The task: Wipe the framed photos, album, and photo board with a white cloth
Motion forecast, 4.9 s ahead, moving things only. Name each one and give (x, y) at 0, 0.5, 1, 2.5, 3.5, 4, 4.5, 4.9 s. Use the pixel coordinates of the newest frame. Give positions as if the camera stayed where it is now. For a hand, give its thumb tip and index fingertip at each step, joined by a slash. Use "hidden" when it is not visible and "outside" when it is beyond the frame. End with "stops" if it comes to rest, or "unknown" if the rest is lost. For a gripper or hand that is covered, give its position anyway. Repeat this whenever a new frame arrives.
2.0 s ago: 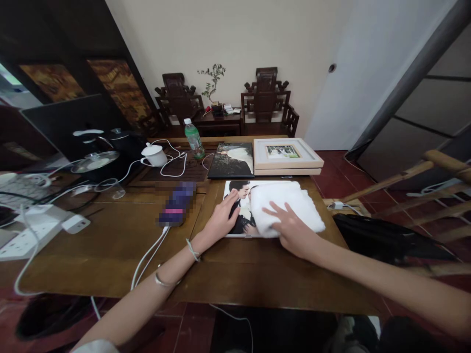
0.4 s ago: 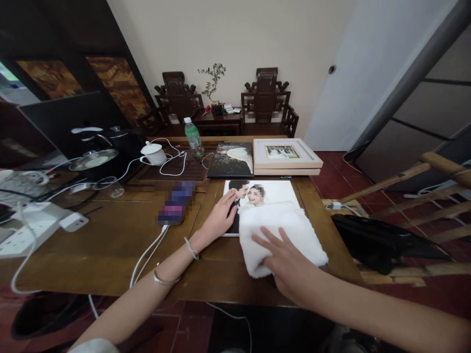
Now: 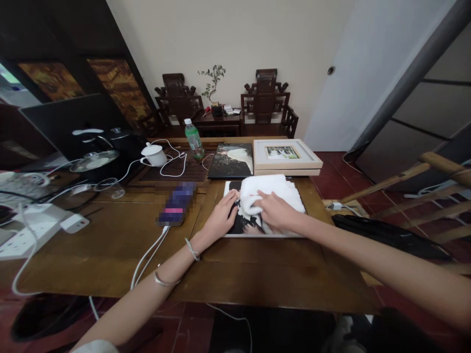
folded white cloth: (271, 196) (268, 191) (284, 234) (277, 187) (300, 201) (290, 204) (288, 194) (296, 234)
right hand: (266, 211)/(253, 210) (261, 205)/(249, 203) (282, 261)/(265, 264) (268, 201)/(258, 205) (304, 225)/(284, 222) (296, 227)/(275, 227) (288, 216)/(271, 214) (299, 268)/(282, 272)

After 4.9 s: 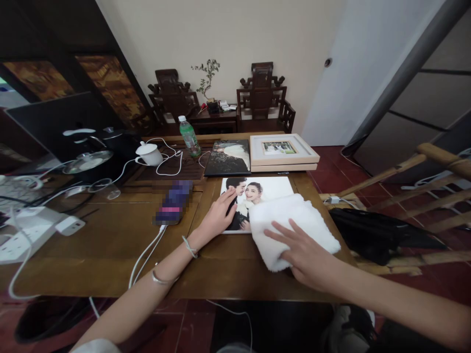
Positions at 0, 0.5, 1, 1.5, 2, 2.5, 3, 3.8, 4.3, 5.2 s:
folded white cloth: (293, 228) (277, 180) (284, 234) (269, 182) (283, 238) (265, 188) (261, 225) (243, 180) (287, 179) (287, 189)
left hand: (237, 205)/(241, 192) (237, 205)/(241, 193) (237, 205)/(240, 192) (237, 205)/(241, 192) (236, 205)/(240, 191) (233, 200)/(237, 188) (226, 194)/(230, 181) (240, 207)/(243, 195) (240, 206)/(242, 194) (240, 206)/(238, 190)
right hand: (296, 262)/(279, 266) (275, 198)/(260, 196) (280, 270)/(266, 265) (263, 200)/(252, 197) (272, 269)/(260, 260) (256, 205)/(243, 199) (267, 253)/(253, 256) (238, 187)/(231, 194) (289, 190)/(274, 190) (291, 209)/(277, 209)

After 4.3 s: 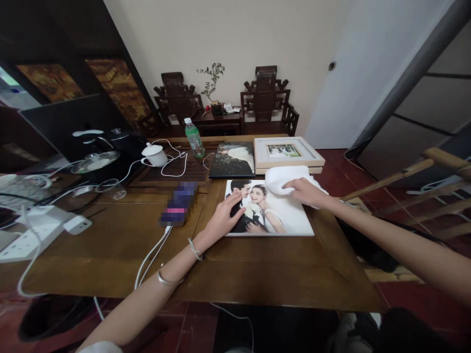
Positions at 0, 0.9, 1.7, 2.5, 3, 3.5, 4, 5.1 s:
folded white cloth: (293, 182) (293, 193) (303, 230) (285, 193) (293, 234) (275, 185) (284, 228) (282, 228)
right hand: (295, 193)/(279, 193) (297, 212)/(282, 212) (303, 268)/(296, 269) (275, 216)/(267, 211) (289, 274)/(279, 267) (265, 206)/(257, 200) (274, 264)/(266, 254) (275, 266)/(264, 260)

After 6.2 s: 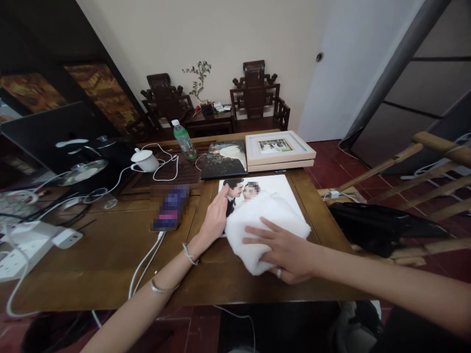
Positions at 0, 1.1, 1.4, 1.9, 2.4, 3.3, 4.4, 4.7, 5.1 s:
folded white cloth: (264, 227) (263, 178) (294, 188) (287, 204) (266, 192) (264, 181) (251, 182) (241, 181) (292, 191)
left hand: (226, 197)/(231, 187) (237, 207)/(241, 195) (237, 208)/(241, 195) (236, 207)/(241, 194) (234, 205)/(238, 192) (227, 198)/(230, 186) (238, 208)/(242, 195) stops
right hand: (272, 267)/(254, 262) (250, 183)/(245, 180) (286, 201)/(279, 198) (282, 226)/(270, 223) (259, 214)/(249, 210) (253, 198)/(246, 194) (237, 189)/(233, 191) (228, 185)/(227, 186) (287, 208)/(277, 205)

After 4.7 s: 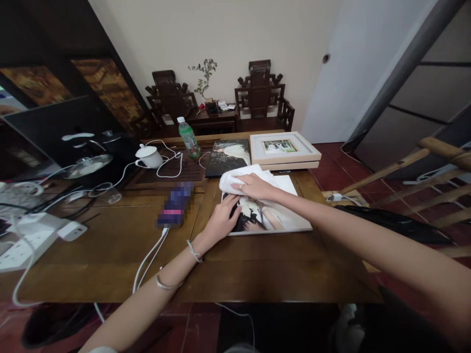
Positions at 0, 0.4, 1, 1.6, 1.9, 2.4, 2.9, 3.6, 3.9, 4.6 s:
folded white cloth: (247, 180) (296, 192) (268, 187) (269, 220) (291, 192) (266, 198) (287, 206) (256, 205) (272, 218) (270, 184)
white wedding photo board: (264, 204) (264, 204) (264, 204) (264, 204) (264, 204) (264, 204) (264, 204) (264, 204) (264, 204) (266, 189)
left hand: (241, 206)/(246, 195) (239, 207)/(245, 194) (240, 206)/(245, 193) (237, 201)/(240, 189) (241, 207)/(243, 192) (235, 201)/(238, 189) (239, 205)/(242, 192) (220, 191)/(227, 182) (216, 189)/(223, 180) (204, 189)/(204, 178)
right hand: (233, 184)/(231, 185) (292, 209)/(281, 205) (256, 200)/(248, 199) (276, 250)/(258, 252) (288, 207)/(278, 205) (258, 224)/(247, 221) (291, 233)/(279, 233) (251, 238)/(240, 234) (268, 254)/(260, 250) (255, 206)/(245, 199)

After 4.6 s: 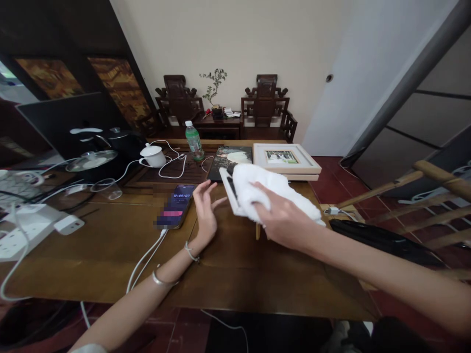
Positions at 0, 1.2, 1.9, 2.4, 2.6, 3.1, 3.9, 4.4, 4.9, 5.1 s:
folded white cloth: (272, 194) (344, 172) (296, 215) (296, 215) (295, 215) (295, 215) (301, 228) (291, 198) (297, 214) (303, 236)
white wedding photo board: (268, 198) (263, 210) (265, 216) (268, 214) stops
left hand: (207, 193)/(209, 183) (230, 197)/(232, 195) (232, 200)/(229, 200) (236, 208)/(226, 197) (236, 208)/(225, 199) (242, 217)/(241, 202) (237, 211)/(240, 198) stops
right hand: (257, 214)/(247, 206) (354, 154)/(348, 152) (302, 245)/(285, 240) (297, 245)/(283, 239) (296, 245)/(281, 238) (295, 243)/(279, 235) (299, 259)/(282, 252) (289, 215)/(273, 210) (298, 242)/(280, 235) (308, 271)/(288, 264)

